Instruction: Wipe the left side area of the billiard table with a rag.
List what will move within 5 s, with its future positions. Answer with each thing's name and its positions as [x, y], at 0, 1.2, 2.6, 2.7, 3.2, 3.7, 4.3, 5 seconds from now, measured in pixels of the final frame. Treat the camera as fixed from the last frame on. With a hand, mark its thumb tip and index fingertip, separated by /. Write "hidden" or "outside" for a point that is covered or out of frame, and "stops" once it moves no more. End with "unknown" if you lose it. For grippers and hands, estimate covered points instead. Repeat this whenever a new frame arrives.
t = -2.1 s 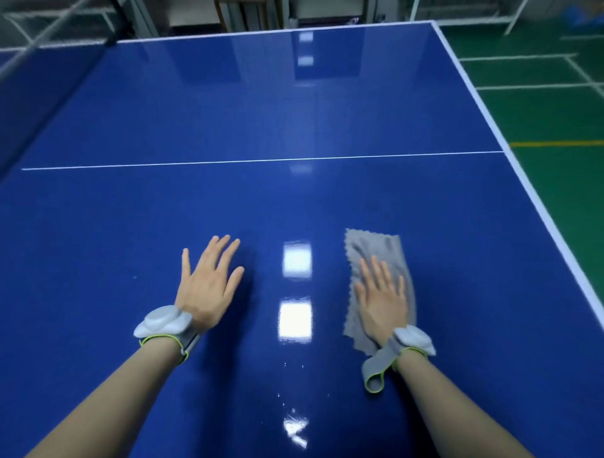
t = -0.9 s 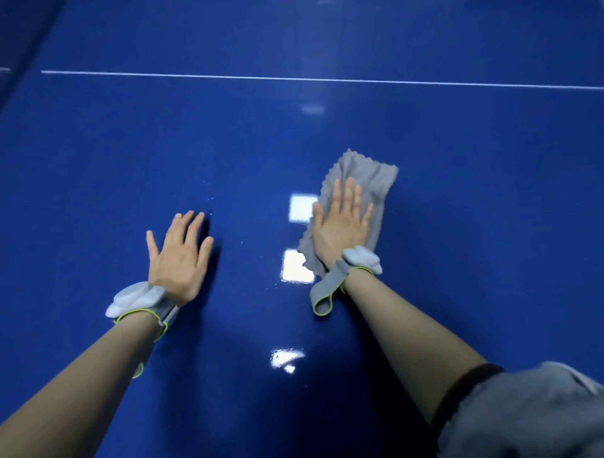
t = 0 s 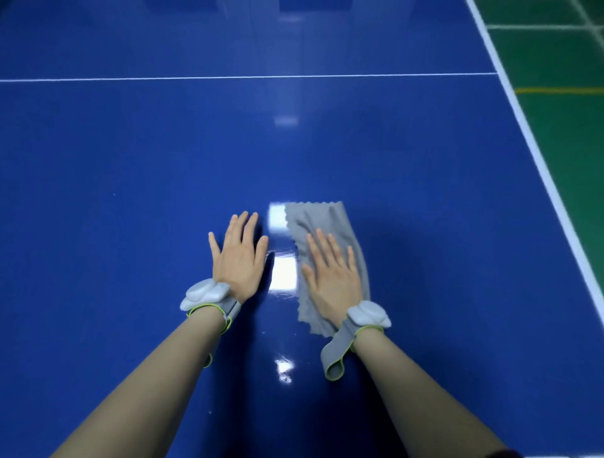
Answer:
gray cleaning rag: [327, 264] [190, 255] [398, 322] [373, 319] [154, 299] [188, 360] [389, 353] [301, 387]
left hand: [260, 234]/[253, 212] [108, 272]/[107, 249] [224, 268]/[224, 240] [197, 268]/[198, 240] [68, 296]/[72, 269] [136, 281]/[134, 254] [234, 322]/[231, 288] [172, 338]/[176, 302]
right hand: [305, 263]/[311, 234] [160, 253]/[177, 223] [372, 312]/[400, 291] [347, 304]/[378, 285] [119, 300]/[149, 264] [158, 369]/[166, 334] [369, 343]/[379, 307] [270, 376]/[305, 342]

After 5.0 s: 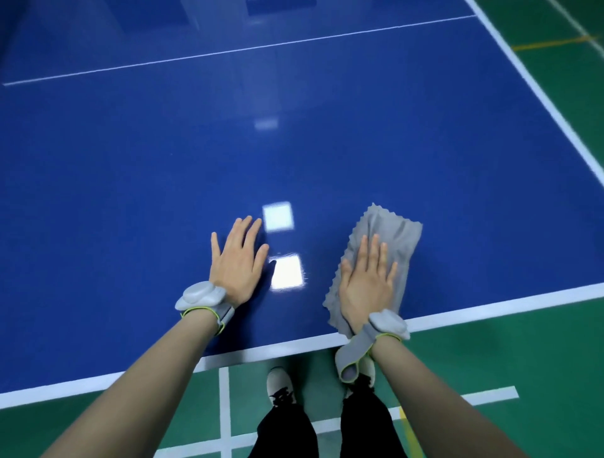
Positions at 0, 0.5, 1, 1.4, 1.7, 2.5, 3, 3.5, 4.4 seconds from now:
gray cleaning rag: [375, 266] [193, 296] [355, 288] [454, 257] [427, 278] [74, 302] [109, 337] [277, 298] [147, 215]
left hand: [261, 242]/[255, 218] [134, 282]/[126, 264] [239, 258]/[229, 235] [305, 264]/[295, 240] [286, 259]/[279, 234] outside [37, 303]/[36, 279] [113, 294]/[113, 264] [3, 236]/[5, 216]
right hand: [349, 259]/[368, 235] [167, 312]/[177, 286] [335, 297]/[334, 265] [434, 253]/[442, 230] [403, 271]/[419, 252] [30, 313]/[60, 279] [84, 371]/[90, 341] [255, 299]/[265, 266] [123, 210]/[145, 190]

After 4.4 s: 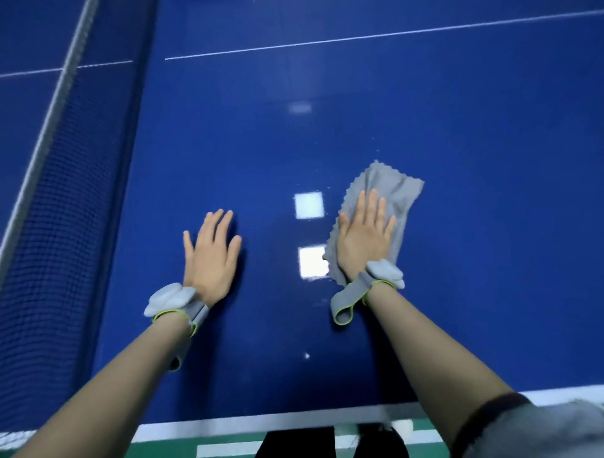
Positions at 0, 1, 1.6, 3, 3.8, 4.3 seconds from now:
gray cleaning rag: [373, 220] [425, 297] [489, 196] [424, 186] [321, 91] [327, 147]
left hand: [234, 235]/[227, 211] [397, 258]/[374, 224] [375, 202]/[367, 178] [303, 155]/[294, 135] [240, 121]/[232, 107] [267, 118]/[259, 103]
right hand: [346, 212]/[367, 191] [409, 302]/[394, 281] [462, 190]/[474, 168] [403, 183]/[405, 162] [298, 89]/[309, 69] [313, 148]/[311, 138]

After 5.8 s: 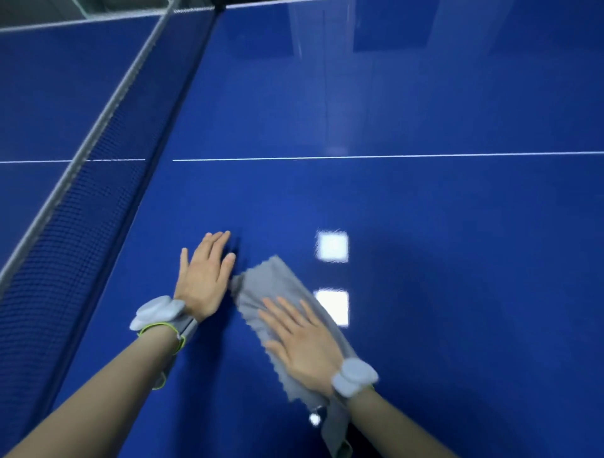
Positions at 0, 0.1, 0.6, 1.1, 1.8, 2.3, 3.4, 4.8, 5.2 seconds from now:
gray cleaning rag: [293, 329] [333, 354] [444, 284] [334, 186] [153, 226] [297, 216] [139, 242] [272, 306] [113, 322]
left hand: [227, 252]/[226, 231] [233, 270]/[231, 246] [214, 291]/[211, 265] [160, 216]/[160, 200] [115, 233]/[116, 218] [129, 243]/[129, 222] [90, 272]/[99, 250] [101, 346]/[115, 305] [34, 400]/[52, 356]
right hand: [272, 336]/[269, 312] [311, 355]/[307, 326] [423, 274]/[438, 253] [314, 176]/[335, 164] [128, 228]/[134, 207] [279, 209]/[290, 190] [111, 252]/[118, 227] [245, 296]/[272, 275] [77, 328]/[96, 295]

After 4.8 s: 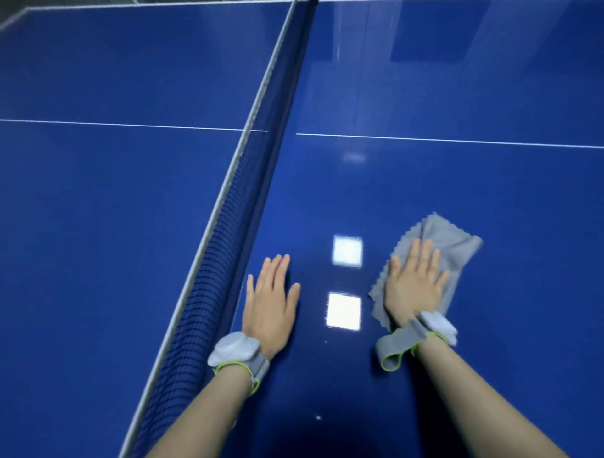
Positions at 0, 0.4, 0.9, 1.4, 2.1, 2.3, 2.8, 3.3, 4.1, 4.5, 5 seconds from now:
gray cleaning rag: [425, 269] [265, 273] [319, 302] [548, 364] [377, 343] [285, 332] [265, 434] outside outside outside outside
left hand: [295, 284]/[284, 253] [228, 331]/[222, 297] [241, 325]/[230, 297] [346, 376]/[334, 339] [216, 388]/[208, 351] [202, 416]/[200, 367] [197, 422]/[191, 380] outside outside outside outside
right hand: [398, 258]/[420, 241] [236, 275]/[246, 248] [299, 306]/[298, 273] [523, 354]/[531, 323] [345, 335]/[370, 308] [256, 330]/[277, 299] [239, 455]/[245, 400] outside outside outside outside

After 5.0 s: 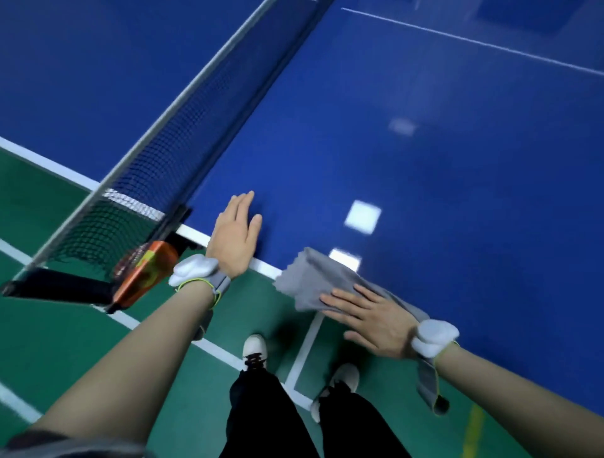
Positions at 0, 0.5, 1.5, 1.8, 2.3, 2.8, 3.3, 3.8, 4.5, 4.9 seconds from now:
gray cleaning rag: [344, 288] [439, 338] [371, 237] [547, 321] [501, 338] [276, 221] [293, 253] [284, 247] [284, 246] [275, 243]
left hand: [256, 214]/[249, 192] [317, 196]/[312, 171] [229, 172]/[231, 149] [279, 190]/[282, 168] [295, 193]/[300, 171] [211, 179]/[221, 156] [222, 198]/[225, 173] [239, 215]/[239, 189] [264, 247]/[272, 224] [259, 245]/[257, 240]
right hand: [343, 329]/[325, 305] [437, 375]/[408, 352] [352, 234]/[362, 211] [529, 302]/[552, 289] [474, 319]/[502, 318] [250, 217]/[271, 201] [285, 284]/[274, 260] [268, 265]/[251, 248] [319, 275]/[331, 267] [335, 241]/[339, 248]

